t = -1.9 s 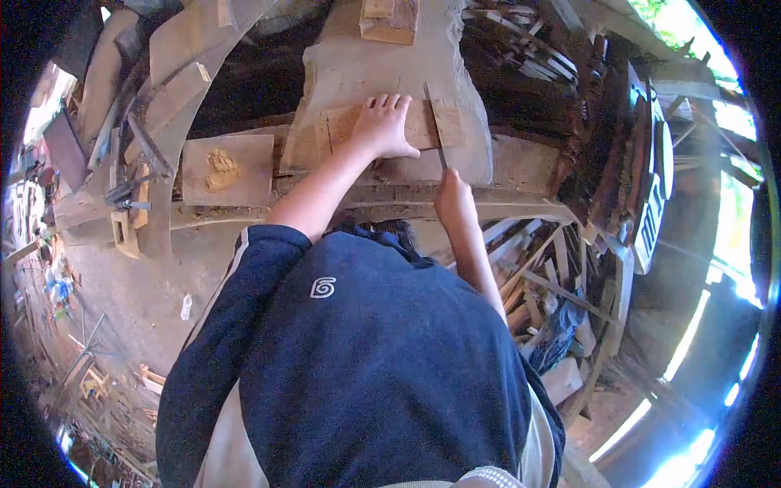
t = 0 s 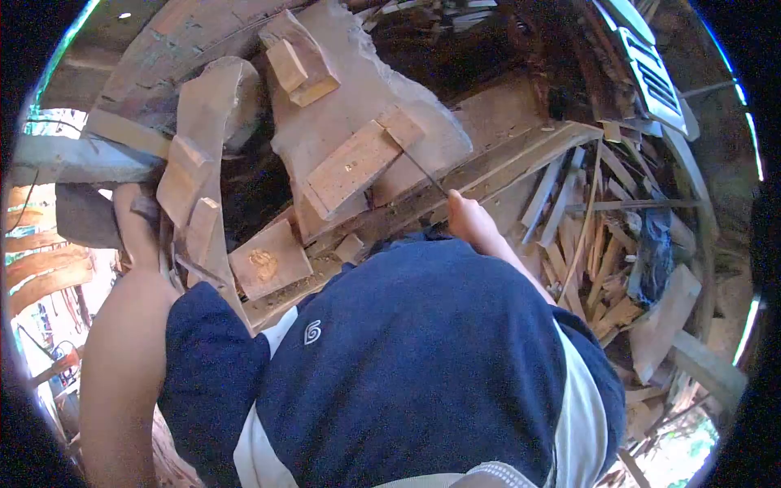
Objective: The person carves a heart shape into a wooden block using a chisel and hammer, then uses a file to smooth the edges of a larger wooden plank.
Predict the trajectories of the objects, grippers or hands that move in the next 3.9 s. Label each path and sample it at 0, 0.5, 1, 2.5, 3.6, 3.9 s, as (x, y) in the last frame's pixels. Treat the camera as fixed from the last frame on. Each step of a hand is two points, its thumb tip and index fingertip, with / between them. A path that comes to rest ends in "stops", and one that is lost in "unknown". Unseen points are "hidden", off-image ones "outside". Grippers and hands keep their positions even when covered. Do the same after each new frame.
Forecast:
long metal file: hidden hidden (414, 163) (423, 172) (404, 147) (405, 149)

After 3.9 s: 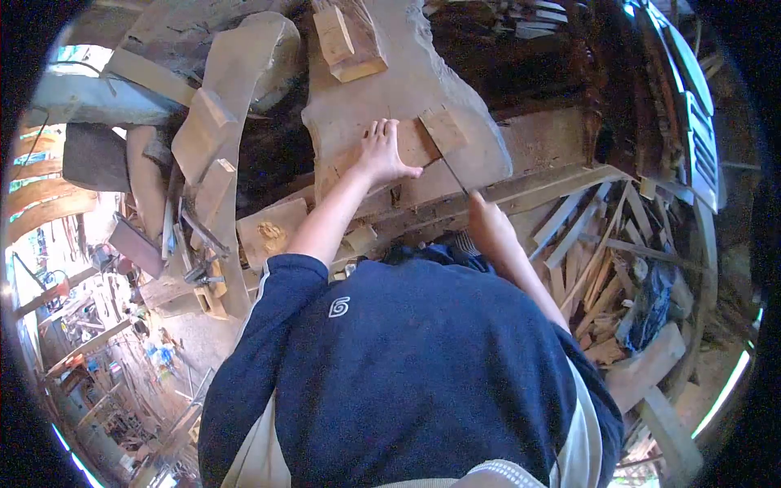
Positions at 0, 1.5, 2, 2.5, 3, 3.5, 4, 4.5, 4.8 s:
long metal file: (445, 160) (431, 138) (427, 128) (444, 151) (444, 153) (440, 147) (452, 152) (442, 141) (432, 129)
right hand: (474, 214)/(476, 208) (451, 183)/(455, 173) (454, 176)/(456, 170) (472, 199)/(475, 195) (471, 196)/(475, 198) (468, 192)/(471, 190) (485, 187)/(489, 191) (472, 174)/(476, 177) (458, 155)/(463, 159)

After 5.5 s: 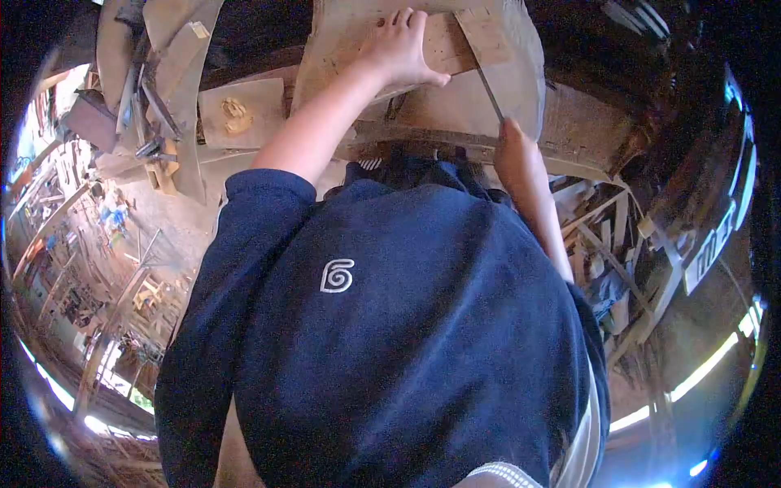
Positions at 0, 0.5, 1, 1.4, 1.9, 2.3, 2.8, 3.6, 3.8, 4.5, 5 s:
long metal file: (481, 72) (482, 66) (481, 80) (475, 58) (474, 54) (483, 72) (480, 66) (482, 81) (464, 37) (493, 75) (508, 70)
rectangular wooden plank with grooves: (417, 46) (417, 44) (421, 51) (423, 51) (426, 52) (424, 55) (424, 57) (417, 55) (416, 56) (441, 52) (435, 42)
left hand: (442, 83)/(424, 15) (443, 74)/(418, 7) (438, 85)/(425, 20) (449, 76)/(424, 12) (460, 80)/(427, 14) (459, 80)/(431, 14) (456, 79)/(425, 14) (452, 73)/(420, 11) (452, 79)/(424, 16) (462, 77)/(442, 16) (457, 63)/(431, 5)
right hand: (500, 130)/(503, 132) (505, 120)/(506, 125) (494, 145)/(495, 143) (490, 110)/(491, 108) (490, 109)/(490, 99) (504, 132)/(503, 126) (499, 124)/(499, 122) (503, 143)/(504, 143) (482, 94)/(484, 91) (500, 137)/(500, 132) (498, 129)/(502, 125)

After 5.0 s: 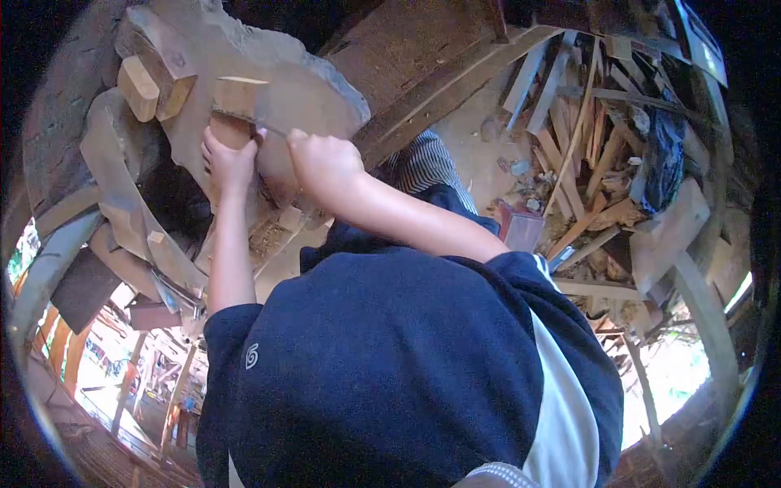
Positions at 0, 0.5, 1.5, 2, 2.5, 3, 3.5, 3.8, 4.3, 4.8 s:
long metal file: (254, 122) (241, 118) (242, 125) (226, 122) (236, 125) (244, 129) (250, 131) (250, 129) (261, 130) (258, 129)
rectangular wooden plank with grooves: (233, 142) (231, 133) (229, 150) (229, 152) (231, 151) (225, 159) (227, 170) stops
left hand: (260, 133)/(206, 127) (258, 135)/(205, 127) (258, 136)/(203, 131) (256, 138)/(200, 131) (257, 141)/(202, 132) (251, 142)/(194, 140) (247, 150)/(197, 146) stops
right hand: (304, 160)/(307, 151) (283, 156)/(286, 143) (293, 147)/(292, 134) (270, 134)/(270, 128) (283, 143)/(283, 132) (294, 147)/(299, 139) (299, 146)/(309, 140) (295, 141)/(303, 136) (300, 144)/(313, 134) (299, 143)/(312, 133)

